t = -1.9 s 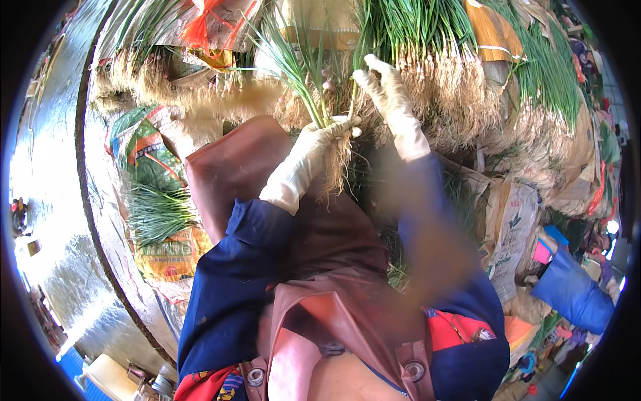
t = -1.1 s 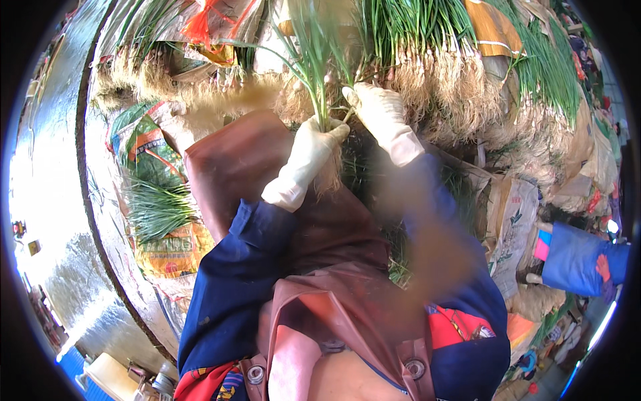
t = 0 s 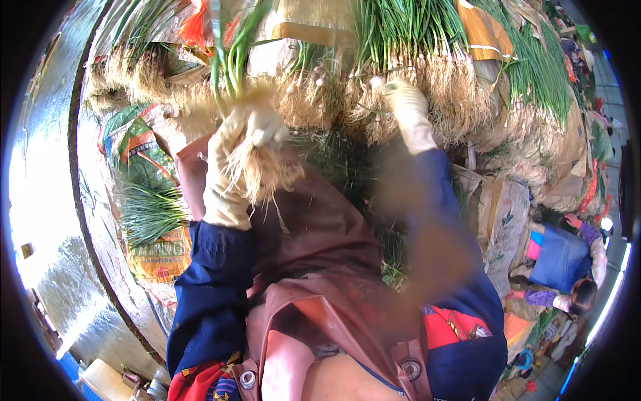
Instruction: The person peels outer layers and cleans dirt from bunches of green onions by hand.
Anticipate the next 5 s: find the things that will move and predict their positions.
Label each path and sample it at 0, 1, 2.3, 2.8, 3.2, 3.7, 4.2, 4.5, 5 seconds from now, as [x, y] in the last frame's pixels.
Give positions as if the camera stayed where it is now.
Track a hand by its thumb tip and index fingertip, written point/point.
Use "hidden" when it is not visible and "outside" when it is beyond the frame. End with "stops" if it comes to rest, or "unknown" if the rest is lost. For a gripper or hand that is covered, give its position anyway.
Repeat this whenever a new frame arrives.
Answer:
bunch of green onions: [240, 105] [317, 116] [299, 119] [315, 118] [317, 117] [318, 119] [302, 120] stops
left hand: [244, 102]/[252, 112] [349, 136]/[353, 136] [332, 126]/[334, 120] [345, 136]/[343, 134] [345, 137]/[341, 136] [346, 136]/[344, 138] [323, 132]/[319, 135] [315, 134]/[325, 129] [333, 133]/[336, 133]
right hand: [383, 86]/[390, 92] [371, 92]/[367, 101] [350, 88]/[354, 95] [379, 109]/[385, 111] [345, 104]/[348, 106] [385, 122]/[380, 132] [333, 124]/[343, 130] [340, 125]/[335, 128] [331, 189]/[333, 192]

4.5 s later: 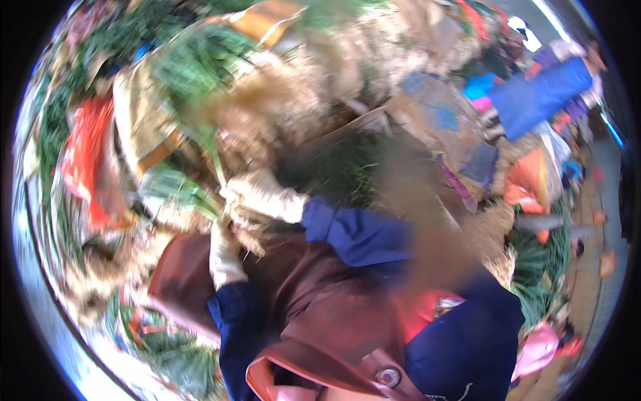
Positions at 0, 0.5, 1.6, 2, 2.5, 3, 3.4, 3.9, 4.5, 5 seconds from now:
bunch of green onions: [208, 208] [206, 211] [216, 200] [207, 216] [175, 202] [190, 215] [188, 211] [209, 193] [197, 202] [210, 197]
left hand: [224, 215]/[228, 205] [231, 203]/[233, 201] [242, 195]/[246, 196] [230, 198]/[232, 196] [190, 183]/[197, 183] [203, 197]/[205, 195] [200, 201]/[202, 191] [228, 190]/[230, 181] [216, 191]/[218, 186] [228, 187]/[228, 184]
right hand: [226, 195]/[227, 200] [261, 241]/[266, 241] [268, 143]/[269, 134] [246, 189]/[245, 187] [263, 167]/[266, 168] [238, 165]/[240, 169] [257, 166]/[265, 162] [242, 201]/[244, 199] [235, 180]/[242, 176] [239, 195]/[243, 188]

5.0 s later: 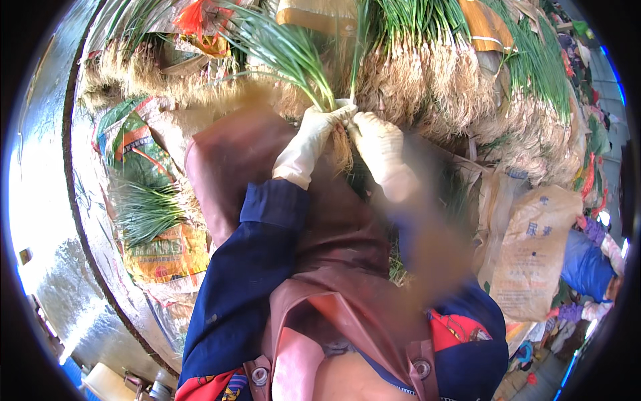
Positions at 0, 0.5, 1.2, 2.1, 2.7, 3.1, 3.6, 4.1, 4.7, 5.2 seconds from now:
bunch of green onions: [320, 97] [320, 96] [321, 101] outside [342, 68] [331, 71] [306, 71] [341, 87] [336, 84] [329, 86]
left hand: [348, 105]/[346, 102] [345, 107]/[345, 113] [348, 124]/[345, 123] outside [372, 85]/[373, 82] [365, 88]/[364, 85] [341, 85]/[341, 80] [368, 108]/[364, 107] [362, 103]/[368, 110] [349, 100]/[359, 105]
right hand: [349, 121]/[357, 119] [345, 90]/[345, 96] [351, 88]/[360, 94] [409, 33]/[422, 43] [395, 56]/[391, 58] [382, 63]/[382, 63] [393, 123]/[394, 127] [371, 87]/[372, 94] [364, 90]/[358, 89] [416, 80]/[410, 84]

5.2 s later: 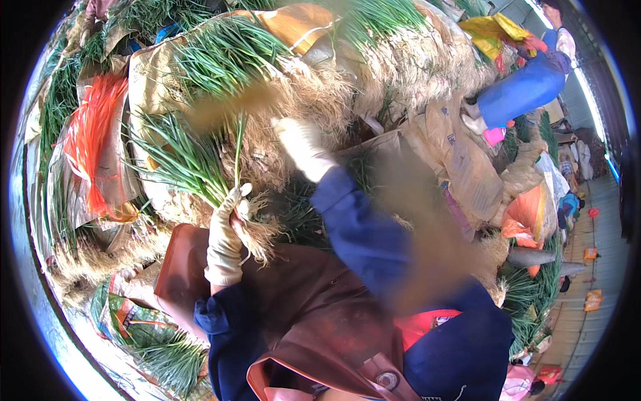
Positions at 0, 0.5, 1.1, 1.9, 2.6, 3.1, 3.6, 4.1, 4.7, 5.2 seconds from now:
bunch of green onions: [215, 190] [205, 190] [220, 184] [213, 193] [204, 193] [208, 192] [206, 193] [202, 198] [222, 187] [222, 191]
left hand: [235, 191]/[246, 187] [228, 184]/[231, 177] [247, 181]/[253, 185] [227, 200]/[235, 172] [224, 184]/[229, 175] [227, 185]/[232, 176] [225, 183]/[230, 174] [218, 192]/[222, 184] [246, 180]/[250, 182] [245, 187]/[246, 180]
right hand: [275, 129]/[274, 135] [288, 123]/[300, 122] [251, 152]/[252, 162] [298, 161]/[304, 155] [259, 134]/[260, 133] [245, 92]/[256, 83] [300, 100]/[294, 104] [253, 128]/[260, 129] [255, 166]/[255, 163] [249, 142]/[247, 158]

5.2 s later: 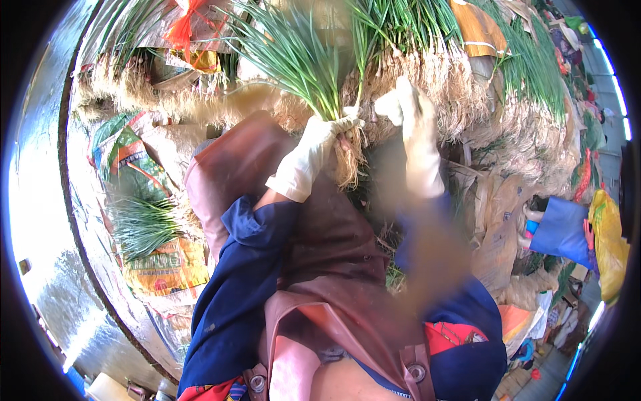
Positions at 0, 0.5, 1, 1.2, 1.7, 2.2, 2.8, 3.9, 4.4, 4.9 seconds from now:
bunch of green onions: [325, 105] [323, 106] [314, 109] [314, 108] [315, 117] [325, 115] [287, 96] [303, 116] [294, 121] [299, 119]
single green onion: hidden hidden hidden hidden hidden hidden [380, 25] [339, 81] [313, 84] [326, 86]
left hand: [353, 119]/[355, 113] [347, 120]/[354, 115] [331, 116]/[343, 109] [337, 116]/[349, 114] [347, 135]/[349, 123] [347, 126]/[356, 131] [308, 95]/[314, 87] [316, 130]/[329, 117] [299, 128]/[313, 121] [312, 131]/[323, 120]
right hand: [401, 87]/[385, 98] [389, 77]/[396, 84] [373, 92]/[355, 92] [362, 83]/[346, 86] [403, 154]/[406, 150] [358, 142]/[353, 136] [386, 34]/[389, 28] [411, 99]/[403, 102] [313, 115]/[305, 122] [328, 93]/[333, 94]

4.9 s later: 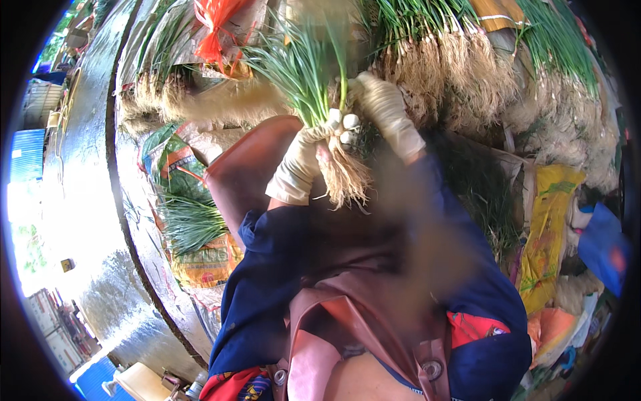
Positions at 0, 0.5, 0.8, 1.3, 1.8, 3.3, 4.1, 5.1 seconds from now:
bunch of green onions: [319, 112] [328, 110] [316, 84] [273, 18] [324, 80] [317, 87] [334, 89] [338, 87]
left hand: [330, 121]/[342, 111] [349, 110]/[358, 100] [326, 77]/[344, 68] outside [350, 84]/[357, 78] [343, 86]/[347, 87] [360, 96]/[362, 98] [356, 87]/[368, 89]
right hand: [350, 87]/[356, 87] [356, 137]/[359, 132] [422, 117]/[414, 122] [418, 53]/[418, 56] [398, 41]/[406, 37] [462, 167]/[464, 158] [372, 81]/[359, 51] [356, 103]/[361, 103]

